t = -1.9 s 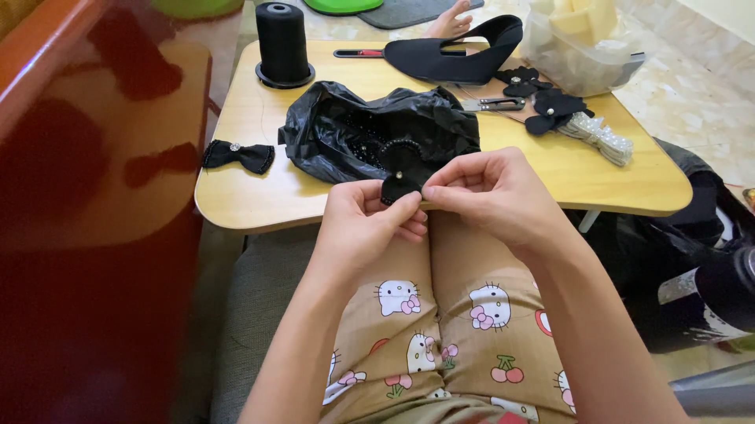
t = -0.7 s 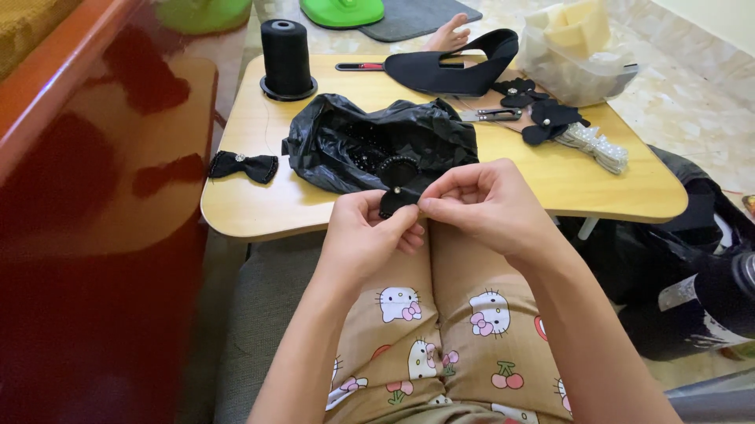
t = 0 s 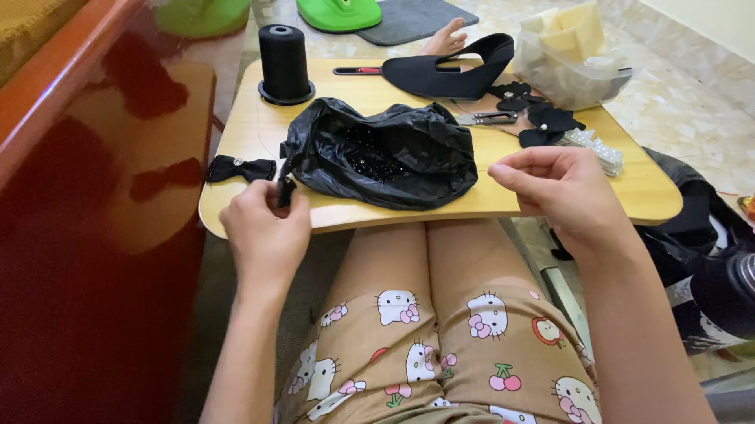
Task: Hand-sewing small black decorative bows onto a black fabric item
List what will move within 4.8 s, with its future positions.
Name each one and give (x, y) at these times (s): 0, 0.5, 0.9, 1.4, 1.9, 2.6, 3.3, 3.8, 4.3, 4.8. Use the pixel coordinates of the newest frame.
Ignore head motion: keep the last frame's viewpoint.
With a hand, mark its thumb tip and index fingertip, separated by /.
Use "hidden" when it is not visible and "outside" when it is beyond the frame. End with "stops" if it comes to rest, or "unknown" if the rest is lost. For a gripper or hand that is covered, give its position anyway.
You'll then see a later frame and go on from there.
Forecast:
black beaded fabric bow: (284, 188) (228, 183) (229, 182) (228, 183) (321, 164) (351, 181) (357, 183) (373, 193) (406, 216) (340, 208)
sewing needle with thread: (488, 170) (534, 152) (572, 144) (490, 159) (377, 180) (384, 179) (386, 177) (398, 169) hidden hidden
left hand: (296, 193)/(294, 206) (239, 189)/(228, 191) (238, 189)/(232, 191) (233, 187)/(228, 189) (355, 169)/(356, 177) (381, 178)/(375, 184) (385, 181)/(379, 185) (402, 197)/(398, 189) (410, 226)/(418, 203) (320, 222)/(346, 196)
right hand: (491, 170)/(492, 175) (532, 157)/(571, 185) (569, 145)/(569, 165) (574, 139)/(560, 152) (395, 179)/(380, 174) (391, 187)/(380, 187) (391, 188)/(382, 190) (389, 177)/(408, 172) (411, 188)/(411, 189) (574, 128)/(559, 139)

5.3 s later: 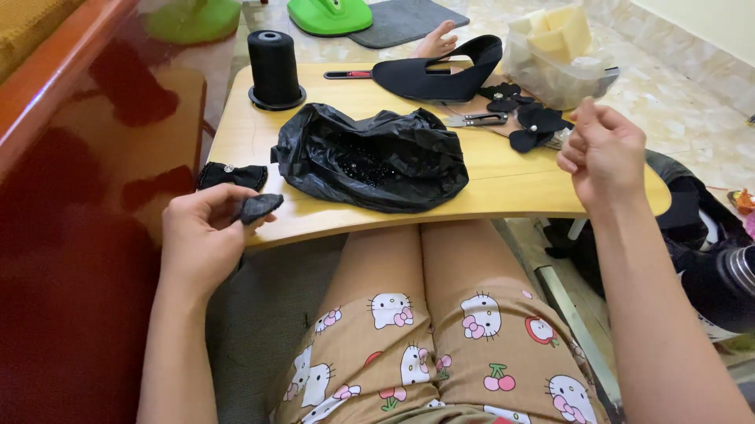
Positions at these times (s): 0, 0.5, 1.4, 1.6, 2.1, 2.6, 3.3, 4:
black beaded fabric bow: (260, 207) (367, 207) (347, 202) (348, 210) (355, 203) (361, 197) (348, 196) (319, 196)
sewing needle with thread: hidden hidden (385, 191) (397, 180) (406, 175) (413, 170) (413, 168) (413, 176)
left hand: (256, 217)/(267, 204) (377, 218)/(369, 200) (373, 215)/(373, 218) (369, 208)/(370, 216) (369, 210)/(351, 163) (393, 232)/(377, 184) (349, 191)/(354, 182) (303, 183)/(310, 186)
right hand: (582, 97)/(577, 123) (373, 229)/(376, 201) (384, 196)/(385, 215) (396, 186)/(394, 204) (405, 179)/(404, 196) (412, 174)/(410, 193) (411, 170)/(410, 190) (412, 179)/(411, 195)

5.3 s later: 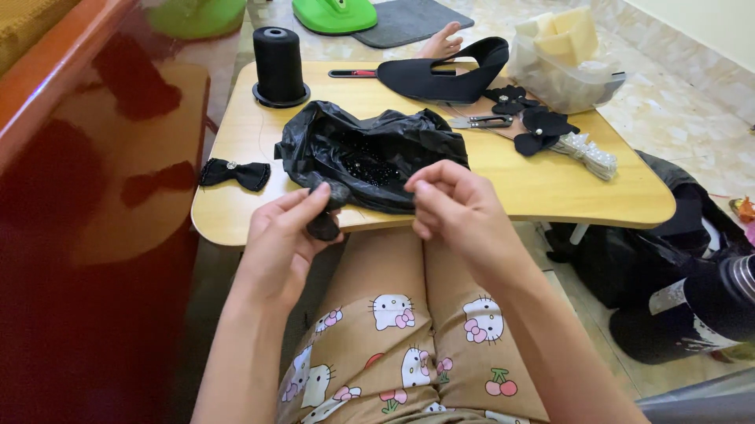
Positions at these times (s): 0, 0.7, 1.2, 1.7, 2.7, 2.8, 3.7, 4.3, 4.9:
black beaded fabric bow: (327, 207) (346, 214) stops
sewing needle with thread: (405, 188) (376, 202) stops
left hand: (327, 186)/(332, 194) (347, 190)/(355, 207) (348, 191)/(355, 208) (357, 200)/(362, 208) stops
right hand: (416, 186)/(405, 180) (389, 200)/(383, 200) stops

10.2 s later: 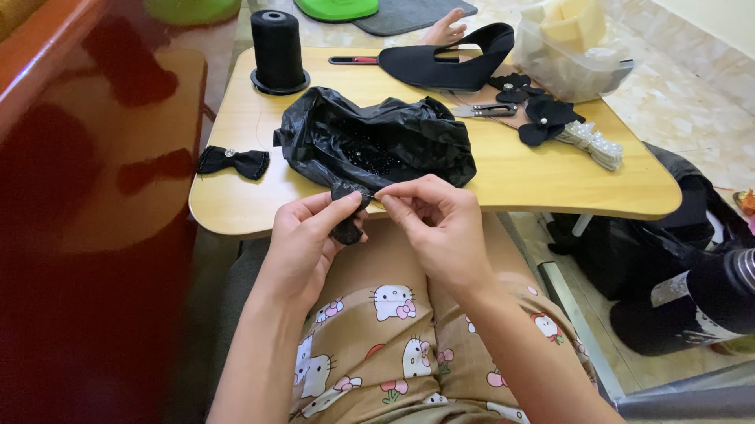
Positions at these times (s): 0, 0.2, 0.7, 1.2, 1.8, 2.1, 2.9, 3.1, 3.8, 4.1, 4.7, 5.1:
black beaded fabric bow: (348, 210) (348, 207) (355, 206) (356, 207) (294, 196) (279, 191) (339, 197) (343, 197) (333, 198) (327, 197) (344, 201) (351, 203)
sewing needle with thread: (370, 194) (372, 194) (374, 189) (369, 187) (553, 119) (513, 145) (372, 191) (374, 192) (402, 184) (426, 211) (381, 205) (382, 192)
left hand: (360, 196)/(364, 201) (358, 192)/(364, 198) (370, 193)/(372, 201) (382, 200)/(376, 209) (309, 194)/(306, 201) (290, 183)/(289, 190) (348, 186)/(348, 191) (353, 190)/(355, 192) (346, 186)/(348, 191) (341, 185)/(342, 190) (351, 196)/(351, 202) (366, 194)/(366, 200)
right hand: (383, 197)/(378, 189) (383, 200)/(378, 189) (377, 197)/(374, 179) (375, 186)/(373, 183) (545, 119)/(539, 127) (511, 143)/(508, 146) (375, 203)/(366, 211) (378, 203)/(371, 211) (403, 195)/(399, 208) (432, 226)/(435, 235) (386, 221)/(381, 229) (388, 202)/(387, 201)

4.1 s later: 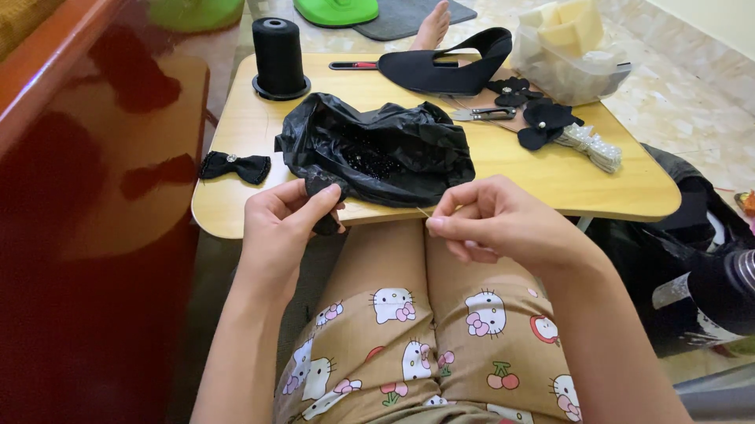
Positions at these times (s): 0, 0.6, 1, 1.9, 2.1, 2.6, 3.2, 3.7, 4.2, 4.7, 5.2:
black beaded fabric bow: (326, 200) (342, 204) (349, 206) (323, 202) (313, 198) (287, 198) (276, 201) (252, 198) (253, 199) (316, 205) (326, 213)
sewing needle with thread: (423, 213) (379, 207) (380, 195) (457, 143) (515, 131) (593, 118) (620, 118) (604, 117) (603, 102) (407, 168) (364, 199)
left hand: (340, 189)/(340, 193) (350, 200)/(350, 205) (364, 197)/(364, 203) (340, 195)/(336, 198) (331, 193)/(326, 199) (301, 192)/(298, 206) (291, 193)/(287, 213) (266, 189)/(266, 193) (268, 187)/(267, 194) (329, 192)/(330, 196) (337, 197)/(342, 205)
right hand: (429, 228)/(433, 238) (384, 224)/(379, 232) (386, 205)/(385, 204) (464, 145)/(452, 147) (521, 132)/(513, 137) (591, 120)/(591, 127) (616, 121)/(617, 125) (599, 122)/(598, 124) (600, 105)/(596, 115) (414, 169)/(410, 165) (371, 194)/(369, 196)

